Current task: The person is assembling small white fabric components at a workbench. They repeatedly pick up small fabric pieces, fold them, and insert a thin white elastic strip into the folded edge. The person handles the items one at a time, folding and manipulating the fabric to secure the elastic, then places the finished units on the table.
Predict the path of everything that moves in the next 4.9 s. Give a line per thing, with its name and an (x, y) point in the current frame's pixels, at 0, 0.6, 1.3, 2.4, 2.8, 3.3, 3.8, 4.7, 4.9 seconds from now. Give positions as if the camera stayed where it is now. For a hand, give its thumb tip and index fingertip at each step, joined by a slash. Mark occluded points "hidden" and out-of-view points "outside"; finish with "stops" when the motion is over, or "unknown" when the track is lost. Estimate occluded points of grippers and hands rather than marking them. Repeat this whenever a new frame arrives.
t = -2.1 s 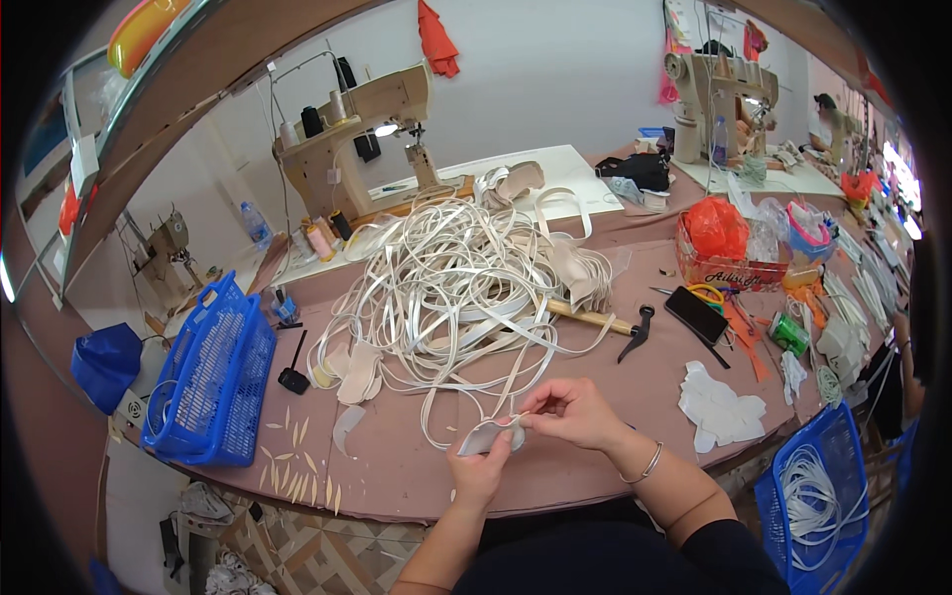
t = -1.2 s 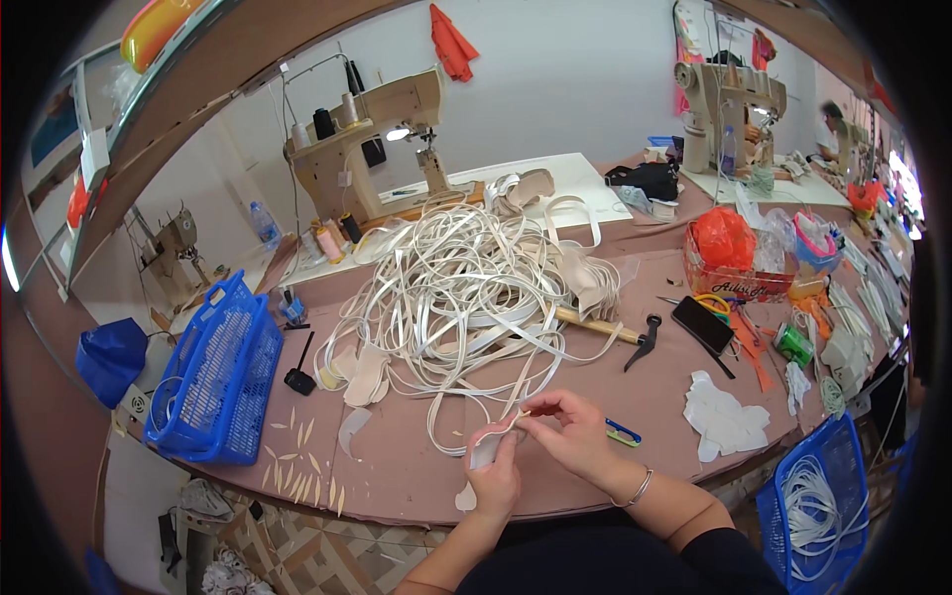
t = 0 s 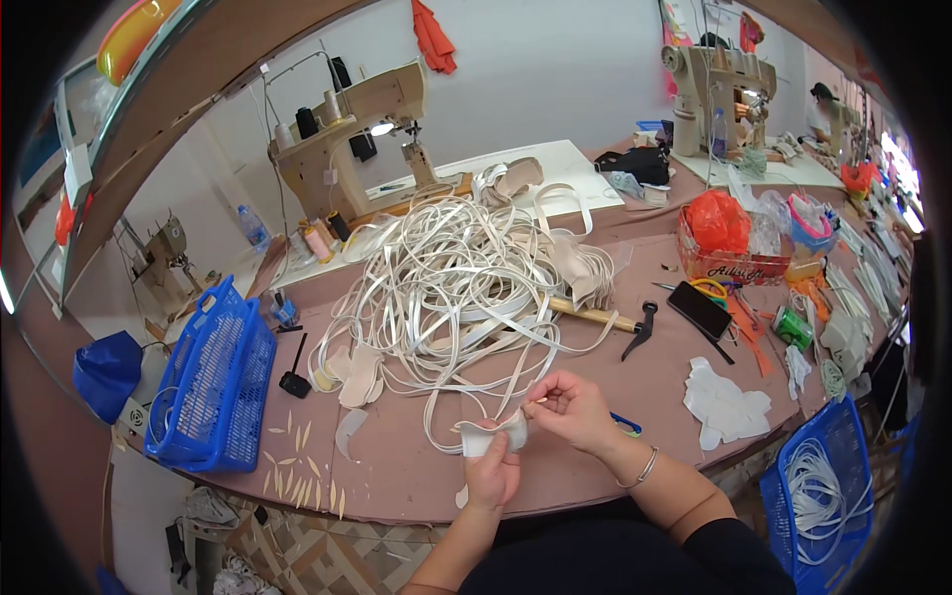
white contoured fabric piece: (492, 436) (478, 435) (485, 425) (492, 419) (496, 419) (491, 409) (490, 407) (517, 418) (508, 409)
left hand: (497, 434)/(490, 421) (489, 429)/(480, 419) (495, 423)/(486, 410) (484, 418)/(478, 397) (494, 417)/(490, 395) (522, 422)/(508, 396) (528, 416)/(514, 394) (547, 423)/(530, 401) (546, 421)/(533, 401)
right hand: (529, 411)/(532, 398) (515, 416)/(515, 408) (525, 409)/(526, 403) (522, 401)/(518, 402) (522, 399)/(523, 406) (525, 400)/(531, 406) (526, 392)/(530, 400) (524, 381)/(531, 400) (520, 388)/(531, 404)

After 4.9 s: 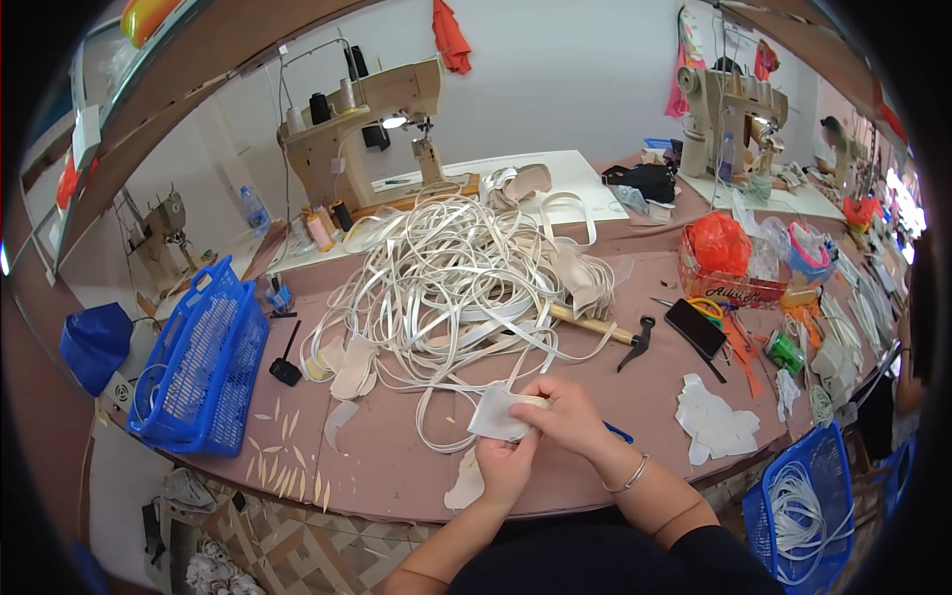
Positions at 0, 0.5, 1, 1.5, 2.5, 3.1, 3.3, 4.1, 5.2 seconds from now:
white contoured fabric piece: (501, 412) (493, 402) (519, 426) (517, 432) (517, 440) (526, 443) (517, 443) stops
left hand: (538, 427)/(527, 406) (512, 418)/(500, 396) (502, 431)/(501, 420) (511, 413)/(504, 402) (513, 425)/(511, 417) (517, 427)/(515, 418) (510, 423)/(512, 416) stops
right hand: (517, 392)/(525, 409) (559, 363)/(544, 367) (535, 416)/(529, 416) (531, 405)/(529, 401) (546, 383)/(552, 378) (547, 387)/(550, 382) (549, 386)/(554, 379) (536, 399)/(538, 396) (527, 414)/(529, 410)

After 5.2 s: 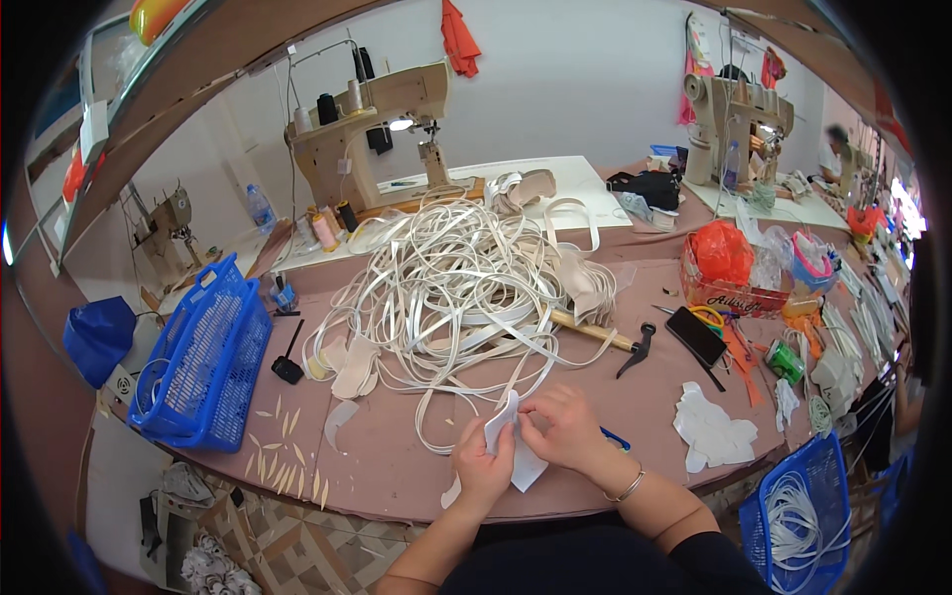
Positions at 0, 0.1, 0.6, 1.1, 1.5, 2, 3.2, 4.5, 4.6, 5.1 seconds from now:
white contoured fabric piece: (515, 439) (516, 440) (515, 445) (503, 437) (497, 425) (481, 424) (492, 424) stops
left hand: (507, 427)/(505, 415) (511, 427)/(508, 413) (508, 425)/(511, 419) (494, 418)/(495, 409) (487, 412)/(484, 403) (468, 414)/(462, 403) (483, 416)/(475, 403) stops
right hand: (527, 418)/(529, 414) (528, 418)/(530, 413) (536, 402)/(539, 398) (545, 392)/(548, 385) (526, 428)/(528, 420) (532, 414)/(536, 406) (521, 406)/(523, 398) (515, 407)/(515, 402) (515, 407)/(514, 403) (519, 408)/(520, 396)

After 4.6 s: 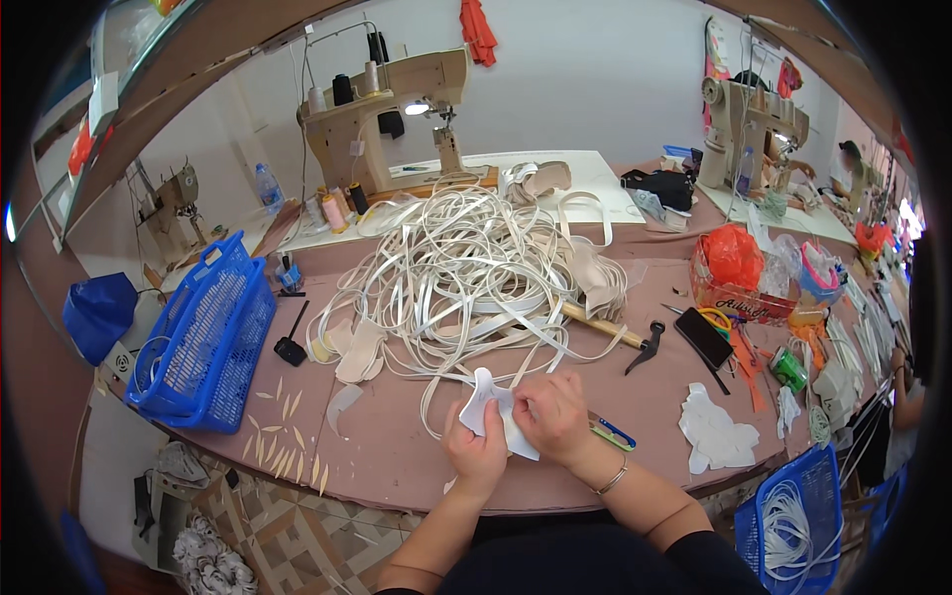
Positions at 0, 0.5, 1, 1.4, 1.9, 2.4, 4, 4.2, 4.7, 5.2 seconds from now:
white contoured fabric piece: (500, 412) (501, 412) (502, 417) (498, 413) (502, 420) (484, 406) (420, 409) (356, 446) (290, 526) (303, 485)
left hand: (491, 404)/(486, 396) (489, 403)/(486, 396) (489, 407)/(486, 397) (486, 404)/(484, 395) (490, 408)/(486, 398) (490, 400)/(476, 381) (429, 419)/(428, 399) (353, 447)/(345, 432) (297, 529)/(288, 516) (325, 493)/(315, 474)
right hand: (525, 398)/(526, 394) (529, 399)/(532, 387) (534, 389)/(539, 385) (534, 398)/(539, 387) (529, 399)/(532, 391) (530, 410)/(535, 389) (507, 436)/(503, 436) (486, 443)/(480, 445) (343, 494)/(334, 482) (332, 472)/(337, 474)

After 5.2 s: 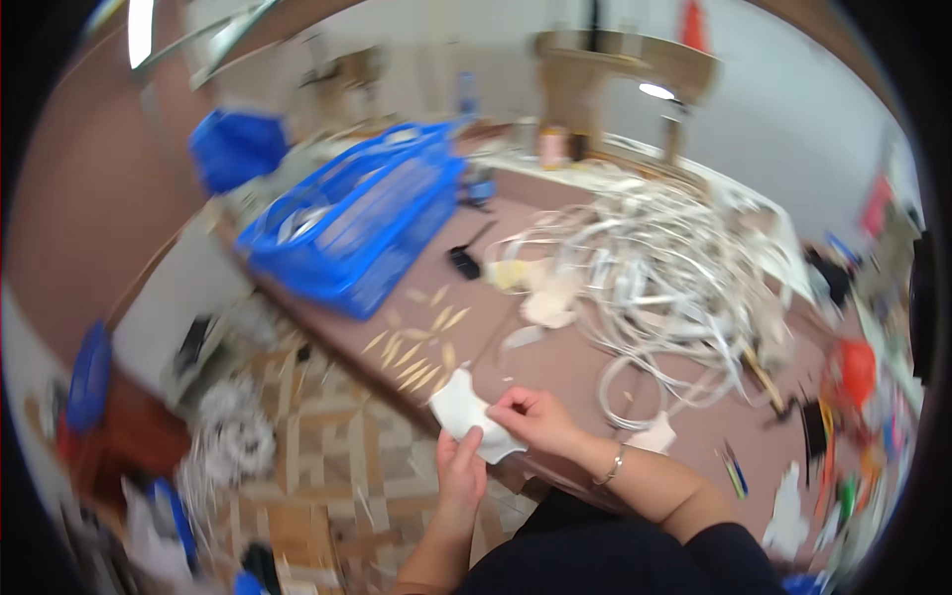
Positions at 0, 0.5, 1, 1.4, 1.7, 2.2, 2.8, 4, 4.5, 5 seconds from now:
white contoured fabric piece: (473, 418) (677, 432) (743, 467) (736, 471) (721, 462) (720, 477) stops
translucent white crescent-shaped piece: (519, 339) (519, 339) (519, 339) (519, 339) (519, 339) (519, 333) (677, 395) (694, 399) stops
left hand: (473, 431)/(465, 405) (627, 424)/(635, 403) (697, 456)/(700, 453) (709, 471)/(707, 467) (709, 459)/(706, 444) (498, 335)/(494, 326) (655, 392)/(651, 372) (672, 415)/(678, 403) (675, 417)/(680, 407) (668, 416)/(670, 404)
right hand: (495, 411)/(495, 414) (680, 479)/(672, 480) (776, 489)/(787, 479) (773, 491)/(785, 476) (778, 487)/(789, 472) (772, 459)/(778, 451) (680, 414)/(676, 399) (701, 410)/(704, 403) (695, 410)/(697, 401) (694, 412)/(691, 400)

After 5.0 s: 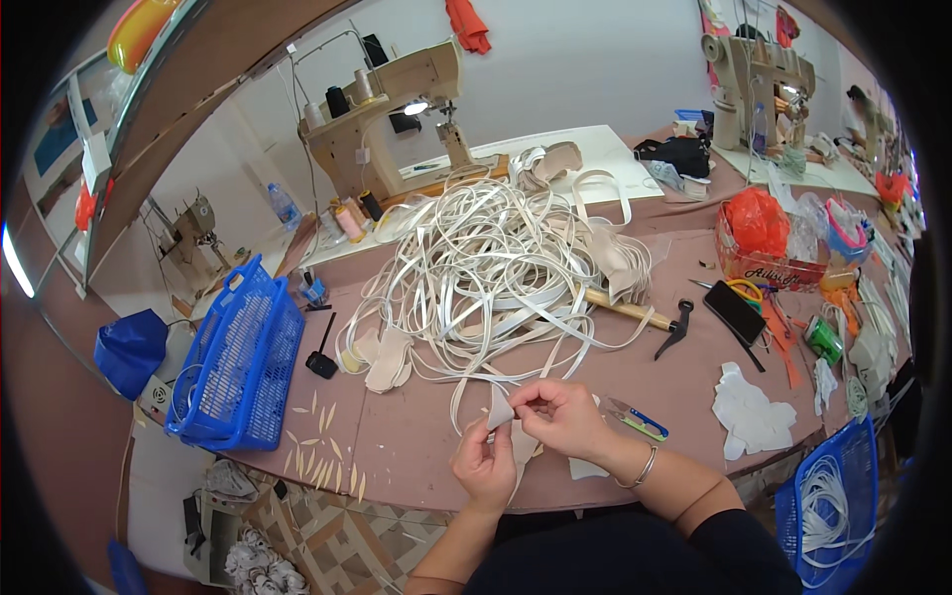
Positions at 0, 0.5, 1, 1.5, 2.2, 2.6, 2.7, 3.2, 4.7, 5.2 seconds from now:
translucent white crescent-shaped piece: (500, 408) (499, 411) (514, 396) (505, 392) (488, 383) (498, 400) (497, 399) (500, 397) (502, 424) (504, 419)
right hand: (519, 412)/(510, 403) (518, 417)/(508, 409) (532, 400)/(525, 393) (534, 403)/(526, 397) (525, 404)/(520, 391) (522, 404)/(523, 396) (522, 404)/(524, 396) (527, 404)/(526, 394) (534, 417)/(533, 405) (537, 403)/(540, 392)

